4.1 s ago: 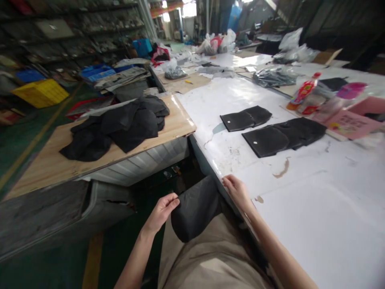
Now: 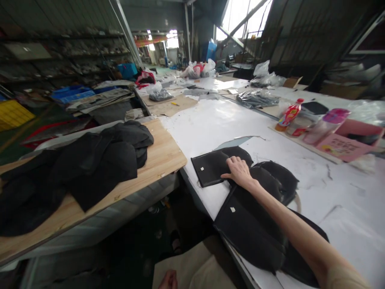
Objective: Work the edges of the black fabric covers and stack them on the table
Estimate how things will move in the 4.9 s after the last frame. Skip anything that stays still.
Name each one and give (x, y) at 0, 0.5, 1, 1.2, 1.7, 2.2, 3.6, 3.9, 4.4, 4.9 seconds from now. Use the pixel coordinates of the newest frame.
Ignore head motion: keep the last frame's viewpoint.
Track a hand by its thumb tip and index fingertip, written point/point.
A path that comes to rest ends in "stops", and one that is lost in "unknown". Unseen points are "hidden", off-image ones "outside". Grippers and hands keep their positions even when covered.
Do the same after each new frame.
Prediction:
black fabric cover with white sticker: (211, 168) (211, 168) (226, 153) (234, 151) (211, 206) (219, 217) outside outside outside outside
rounded black fabric cover with white sticker: (239, 156) (239, 156) (227, 168) (229, 170) (241, 182) (223, 166) (225, 178) stops
right hand: (223, 173)/(226, 164) (214, 181)/(213, 174) (235, 161)/(227, 158) (241, 172)/(232, 170) (222, 218)/(213, 212) (235, 179)/(224, 169) (226, 204)/(223, 196) (224, 284)/(221, 270) outside outside/(228, 288)

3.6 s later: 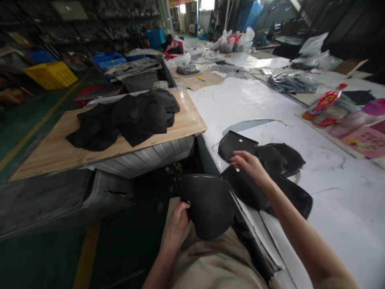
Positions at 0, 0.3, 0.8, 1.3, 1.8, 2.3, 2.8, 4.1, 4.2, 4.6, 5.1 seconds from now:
black fabric cover with white sticker: (206, 204) (205, 203) (209, 216) (203, 213) (200, 216) (201, 217) (202, 219) (207, 218) (208, 219) (213, 224) (213, 225)
right hand: (235, 157)/(233, 154) (224, 193)/(223, 191) (223, 216)/(223, 207) (224, 202)/(225, 199) (228, 202)/(224, 187) (222, 200)/(223, 199) (224, 198)/(226, 200) (221, 206)/(225, 210) (220, 208)/(224, 211) (217, 212)/(221, 214) (218, 209)/(221, 212)

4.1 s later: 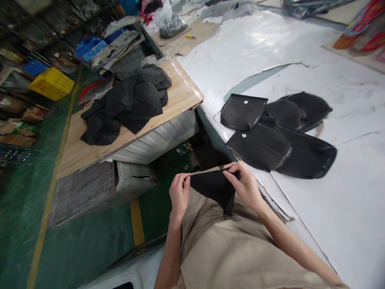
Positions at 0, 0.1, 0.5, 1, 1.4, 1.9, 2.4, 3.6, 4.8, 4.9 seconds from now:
black fabric cover with white sticker: (214, 185) (215, 185) (219, 189) (219, 189) (214, 185) (215, 185) (222, 191) (225, 177) (221, 180) (221, 178)
left hand: (189, 177)/(192, 174) (197, 176)/(199, 174) (215, 175)/(218, 175) (214, 177)/(217, 176) (191, 170)/(193, 171) (207, 174)/(209, 171) (222, 184)/(226, 173) (218, 190)/(221, 187) (193, 185)/(194, 184) (194, 188)/(192, 189)
right hand: (226, 172)/(230, 175) (225, 174)/(229, 176) (222, 177)/(226, 179) (223, 175)/(226, 178) (222, 175)/(227, 177) (221, 178)/(225, 179) (224, 178)/(225, 180) (225, 195)/(223, 199) (226, 195)/(224, 200) (227, 198)/(224, 203)

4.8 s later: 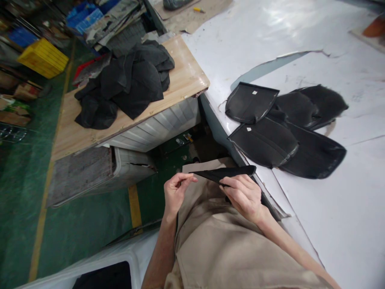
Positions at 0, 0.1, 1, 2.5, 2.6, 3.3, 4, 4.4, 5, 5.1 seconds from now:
black fabric cover with white sticker: (221, 173) (222, 172) (219, 181) (218, 190) (218, 190) (217, 189) (219, 192) (225, 191) stops
left hand: (192, 176)/(193, 176) (192, 179)/(191, 181) (186, 173)/(189, 171) (212, 174)/(210, 179) (210, 173)/(208, 180) (214, 171)/(214, 180) (218, 175)/(217, 179) (222, 178)/(221, 182) stops
right hand: (226, 189)/(223, 194) (226, 192)/(223, 197) (232, 178)/(233, 180) (232, 172)/(234, 177) (231, 172)/(233, 177) (219, 182)/(227, 182) (221, 182)/(227, 181) (224, 176)/(226, 173) stops

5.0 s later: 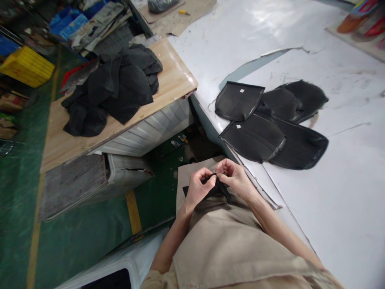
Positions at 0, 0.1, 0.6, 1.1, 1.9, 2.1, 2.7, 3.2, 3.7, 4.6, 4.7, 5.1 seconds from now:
black fabric cover with white sticker: (217, 188) (217, 189) (217, 183) (216, 186) (218, 187) (218, 187) (217, 187) (210, 182) (210, 183) (209, 183) stops
left hand: (215, 175)/(214, 180) (215, 175)/(214, 180) (214, 175)/(213, 179) (213, 175)/(213, 181) (216, 177)/(216, 181) (219, 181)/(218, 180) (217, 179)/(217, 184) (200, 174)/(197, 182) (198, 173)/(196, 182) (205, 176)/(200, 182) (205, 175)/(199, 182) (202, 175)/(197, 181)
right hand: (217, 174)/(218, 171) (218, 174)/(218, 171) (216, 183)/(216, 173) (220, 176)/(219, 174) (221, 177)/(224, 181) (222, 176)/(225, 180) (221, 176)/(224, 180) (223, 176)/(223, 177) (223, 172)/(225, 177) (216, 174)/(220, 178) (216, 174)/(220, 177) (222, 175)/(222, 174)

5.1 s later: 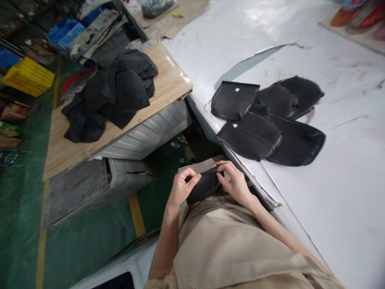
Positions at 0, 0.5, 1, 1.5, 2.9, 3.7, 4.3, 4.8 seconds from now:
black fabric cover with white sticker: (205, 185) (204, 191) (200, 177) (175, 138) (62, 123) (70, 133) (88, 126) (104, 119)
left hand: (200, 175)/(195, 182) (199, 181)/(195, 188) (190, 167)/(187, 174) (168, 138)/(167, 144) (43, 108)/(58, 122) (48, 111)/(62, 130) (75, 115)/(87, 118) (97, 103)/(104, 118)
right hand: (220, 174)/(219, 174) (222, 180)/(219, 176) (212, 161)/(215, 166) (183, 135)/(185, 133) (69, 94)/(87, 103) (81, 98)/(104, 103) (89, 96)/(108, 99) (102, 95)/(108, 90)

